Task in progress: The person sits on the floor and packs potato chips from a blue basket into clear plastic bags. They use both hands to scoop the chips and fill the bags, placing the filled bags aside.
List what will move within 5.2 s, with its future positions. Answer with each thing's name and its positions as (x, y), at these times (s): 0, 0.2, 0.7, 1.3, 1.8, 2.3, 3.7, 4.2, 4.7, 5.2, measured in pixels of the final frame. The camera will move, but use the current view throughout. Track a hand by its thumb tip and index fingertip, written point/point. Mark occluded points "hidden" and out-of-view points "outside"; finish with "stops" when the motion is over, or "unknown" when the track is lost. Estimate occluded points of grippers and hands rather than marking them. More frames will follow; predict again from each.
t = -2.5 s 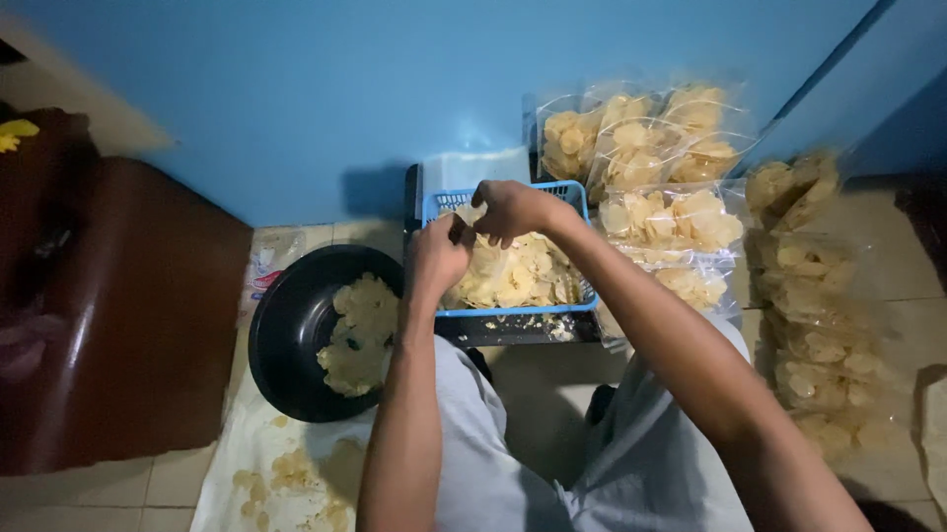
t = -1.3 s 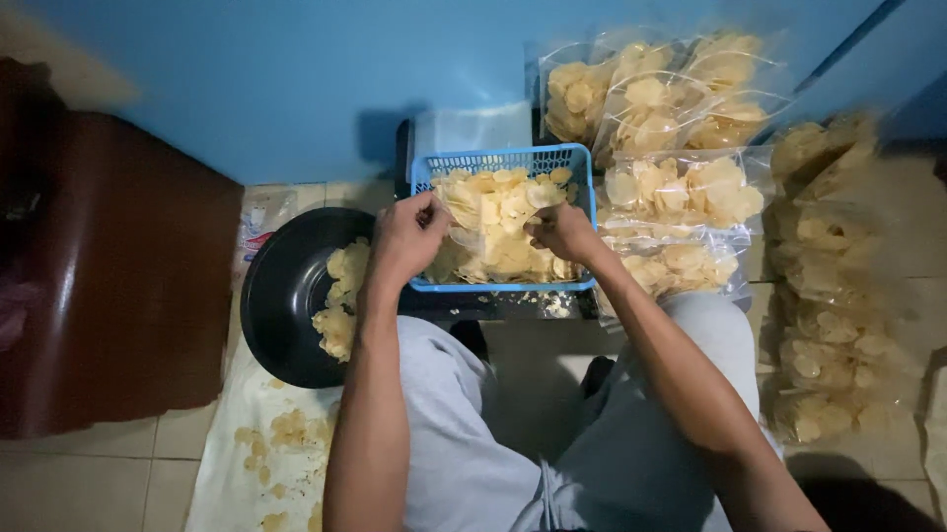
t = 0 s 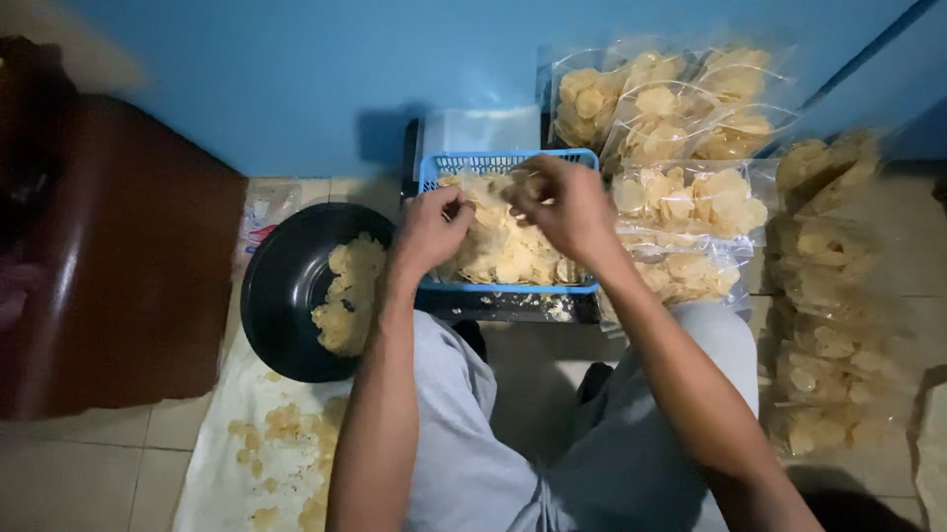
clear plastic bag of chips: (485, 231) (481, 240) (469, 246) (469, 231) (481, 229) stops
left hand: (464, 204)/(465, 216) (467, 215)/(465, 222) (467, 205)/(460, 217) (446, 206)/(443, 229) (458, 205)/(457, 225) stops
right hand: (506, 203)/(509, 175) (495, 204)/(499, 200) (491, 225)/(487, 226) (555, 220)/(551, 217) (544, 244)/(543, 243) (548, 258)/(522, 224) (537, 238)/(554, 234) (542, 244)/(544, 240) (538, 252)/(534, 237) (532, 264)/(535, 254)

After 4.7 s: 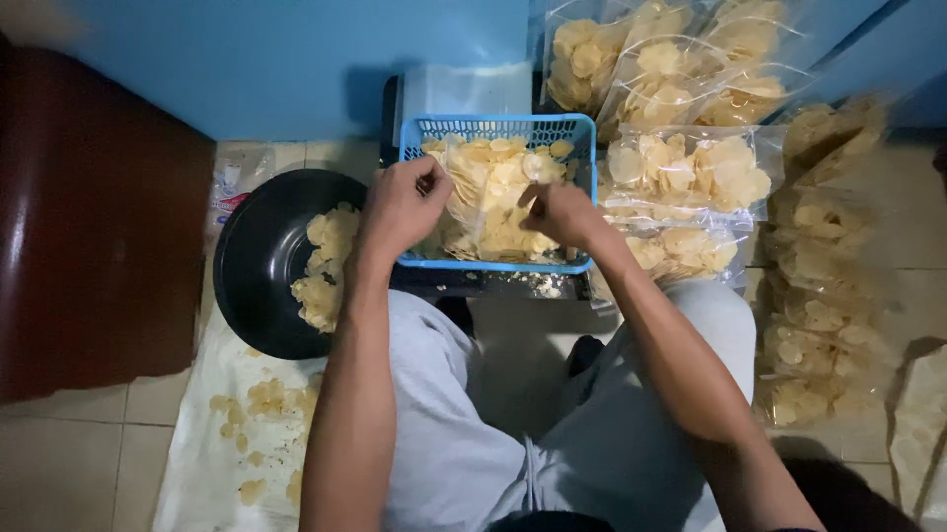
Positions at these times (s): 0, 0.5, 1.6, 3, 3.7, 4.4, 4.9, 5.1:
right hand: (526, 227)/(522, 210) (520, 239)/(524, 228) (469, 205)/(477, 194) (529, 208)/(524, 181) (537, 240)/(538, 237) (542, 191)/(531, 184) (547, 197)/(552, 188) (538, 195)/(542, 190)

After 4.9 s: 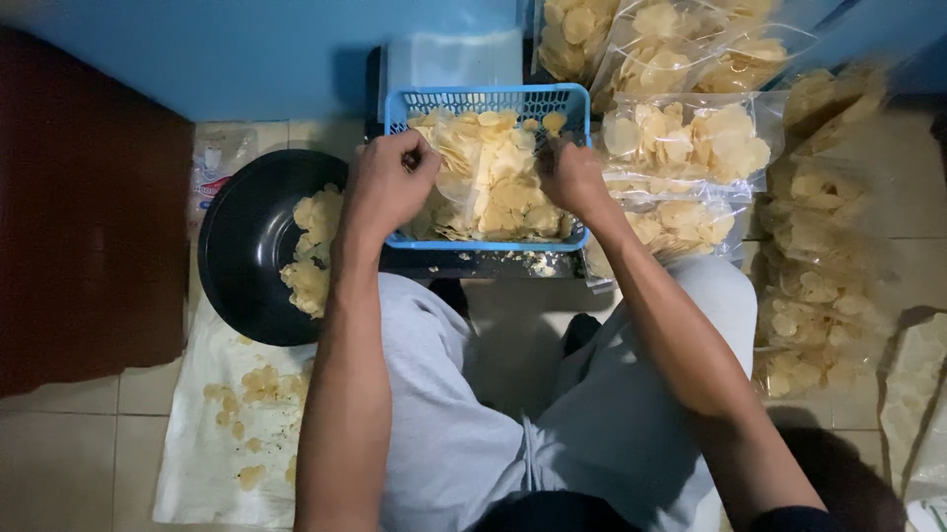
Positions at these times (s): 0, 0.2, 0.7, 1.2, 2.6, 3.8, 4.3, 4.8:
clear plastic bag of chips: (459, 174) (459, 174) (459, 174) (459, 174) (460, 173) (452, 172) (441, 165) (441, 168)
left hand: (426, 154)/(432, 172) (426, 152)/(431, 171) (425, 149)/(430, 171) (430, 156)/(436, 172) (430, 152)/(438, 173) (433, 153)/(420, 174) (404, 112)/(412, 139) (404, 131)/(405, 154)
right hand: (540, 173)/(545, 163) (530, 171)/(535, 166) (528, 193)/(538, 192) (526, 185)/(521, 177) (523, 175)/(517, 173) (521, 95)/(514, 99) (509, 212)/(509, 205) (516, 185)/(515, 179)

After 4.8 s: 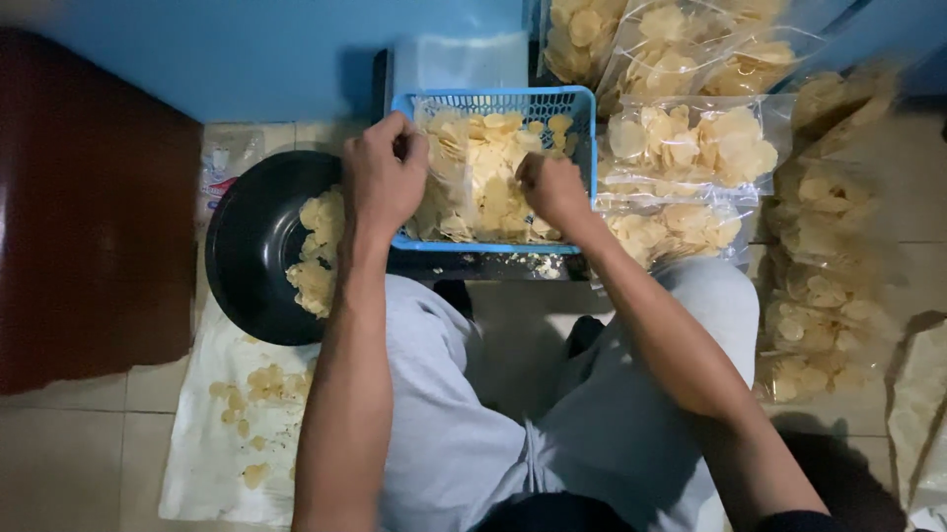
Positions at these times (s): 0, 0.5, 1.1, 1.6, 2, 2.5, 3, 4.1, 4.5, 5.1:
clear plastic bag of chips: (445, 170) (457, 170) (455, 173) (457, 173) (456, 172) (454, 173) (456, 172) (468, 176) (536, 189) (672, 260)
left hand: (409, 133)/(409, 156) (424, 141)/(427, 168) (424, 141)/(423, 163) (424, 145)/(429, 167) (424, 145)/(429, 168) (423, 148)/(427, 169) (425, 148)/(432, 168) (430, 135)/(424, 156) (509, 170)/(505, 189) (706, 334)/(694, 310)
right hand: (520, 187)/(519, 181) (536, 182)/(528, 179) (538, 171)/(535, 162) (546, 175)/(528, 163) (536, 189)/(522, 181) (537, 192)/(527, 182) (532, 191)/(531, 178) (516, 153)/(515, 138) (505, 258)/(586, 146) (694, 322)/(675, 268)

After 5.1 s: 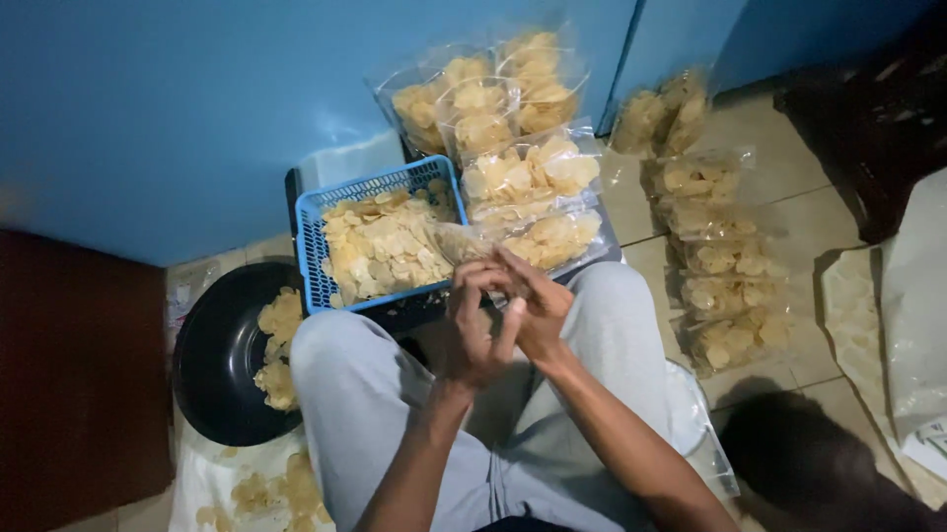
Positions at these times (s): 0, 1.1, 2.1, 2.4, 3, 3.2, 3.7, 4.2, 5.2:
clear plastic bag of chips: (481, 251) (534, 236) (537, 224) stops
empty clear zip bag: hidden hidden hidden hidden (362, 167) (361, 164) (331, 140) (266, 160) (386, 147)
left hand: (518, 297)/(507, 283) (496, 363)/(492, 345) (294, 371)/(268, 360) (306, 360)/(275, 349) (299, 352)/(281, 340) (309, 346)/(291, 334) (326, 347)/(302, 338) (333, 237)/(288, 216) (362, 172)/(360, 165)
right hand: (511, 292)/(502, 259) (593, 204)/(612, 209) (459, 202)/(457, 195) (387, 173)/(398, 167) (418, 143)/(416, 149) (406, 137)/(406, 146) (363, 133)/(361, 129) (304, 160)/(298, 125) (366, 148)/(373, 163)

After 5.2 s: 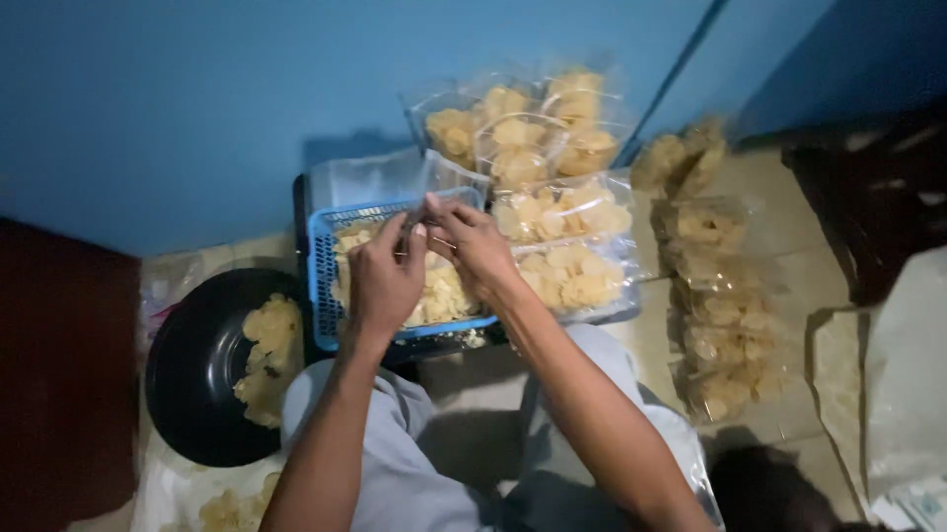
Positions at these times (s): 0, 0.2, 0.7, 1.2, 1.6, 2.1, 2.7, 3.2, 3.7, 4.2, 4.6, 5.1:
empty clear zip bag: (444, 199) (416, 215) (455, 231) (458, 252) (437, 261) (440, 257) (465, 214) (462, 189) (478, 203) (446, 241) (447, 239) (453, 263)
left hand: (420, 227)/(414, 216) (386, 219)/(390, 221) (439, 247)/(437, 259) (469, 298)/(458, 186) (431, 234)/(435, 208) (436, 228)/(444, 215) (473, 257)/(458, 214) (467, 242)/(457, 229) (493, 275)/(482, 290) (386, 205)/(339, 156) (377, 205)/(373, 207) (482, 291)/(458, 210)
right hand: (422, 198)/(424, 212) (419, 211)/(429, 225) (473, 221)/(470, 220) (475, 225)/(468, 226) (479, 224)/(503, 218) (463, 240)/(441, 241) (465, 208)/(462, 187) (464, 198)/(474, 162) (461, 191)/(462, 186) (430, 230)/(404, 207) (454, 227)/(419, 213) (427, 242)/(422, 246)

